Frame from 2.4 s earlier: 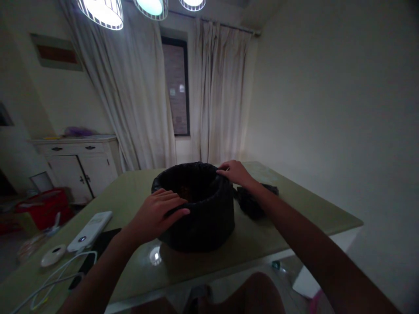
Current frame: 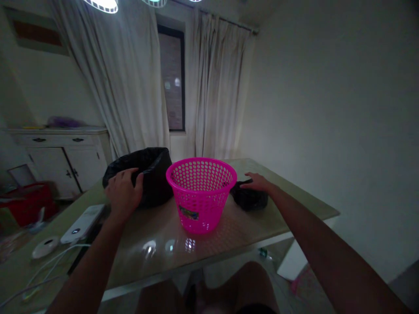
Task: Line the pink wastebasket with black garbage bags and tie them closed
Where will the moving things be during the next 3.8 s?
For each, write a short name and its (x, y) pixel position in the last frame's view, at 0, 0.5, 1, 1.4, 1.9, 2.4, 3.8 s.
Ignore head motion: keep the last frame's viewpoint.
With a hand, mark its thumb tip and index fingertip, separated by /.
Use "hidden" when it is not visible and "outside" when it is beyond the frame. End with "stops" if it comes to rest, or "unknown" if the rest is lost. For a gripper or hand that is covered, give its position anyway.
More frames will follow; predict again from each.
smaller knotted black garbage bag: (249, 195) (259, 158) (233, 166) (200, 178) (204, 182) (206, 177) (196, 183)
left hand: (142, 173)/(138, 170) (184, 183)/(184, 193) (187, 183)/(185, 193) (191, 167)/(190, 165) (199, 178)/(201, 168) (189, 165)/(195, 165) (143, 195)/(138, 181)
right hand: (243, 184)/(244, 175) (272, 143)/(267, 142) unknown

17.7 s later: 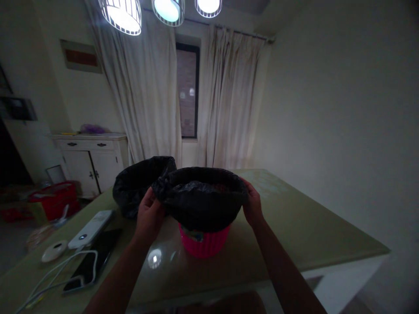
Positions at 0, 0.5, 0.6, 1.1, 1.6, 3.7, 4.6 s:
smaller knotted black garbage bag: (203, 198) (208, 201) (210, 203) (210, 200) (206, 196) (217, 198) (210, 196)
left hand: (165, 192)/(163, 184) (173, 190)/(178, 184) (184, 190)/(180, 184) (188, 181)/(184, 192) (179, 171)/(180, 181) (183, 169)/(180, 162) (188, 167)/(188, 183)
right hand: (239, 186)/(238, 178) (252, 196)/(243, 184) (256, 192)/(243, 185) (239, 187)/(237, 186) (234, 186)/(232, 180) (186, 191)/(182, 182) (224, 183)/(224, 158)

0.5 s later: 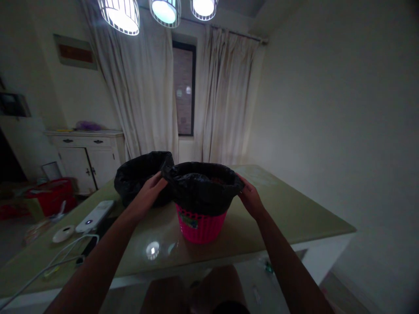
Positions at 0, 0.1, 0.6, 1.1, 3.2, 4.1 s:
smaller knotted black garbage bag: (202, 188) (204, 189) (204, 187) (200, 184) (207, 178) (203, 181)
left hand: (172, 176)/(175, 173) (181, 176)/(177, 173) (185, 169)/(181, 180) (177, 161)/(178, 170) (180, 151)/(178, 147) (184, 154)/(184, 168)
right hand: (240, 183)/(233, 174) (242, 179)/(233, 175) (230, 176)/(228, 177) (225, 176)/(224, 171) (183, 175)/(179, 169) (216, 172)/(216, 151)

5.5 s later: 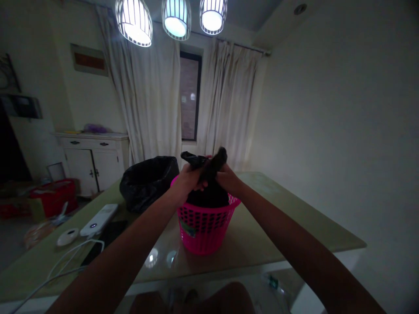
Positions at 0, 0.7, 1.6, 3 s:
left hand: (213, 165)/(212, 166) (203, 169)/(212, 165) (194, 161)/(193, 168) (190, 196)/(195, 190)

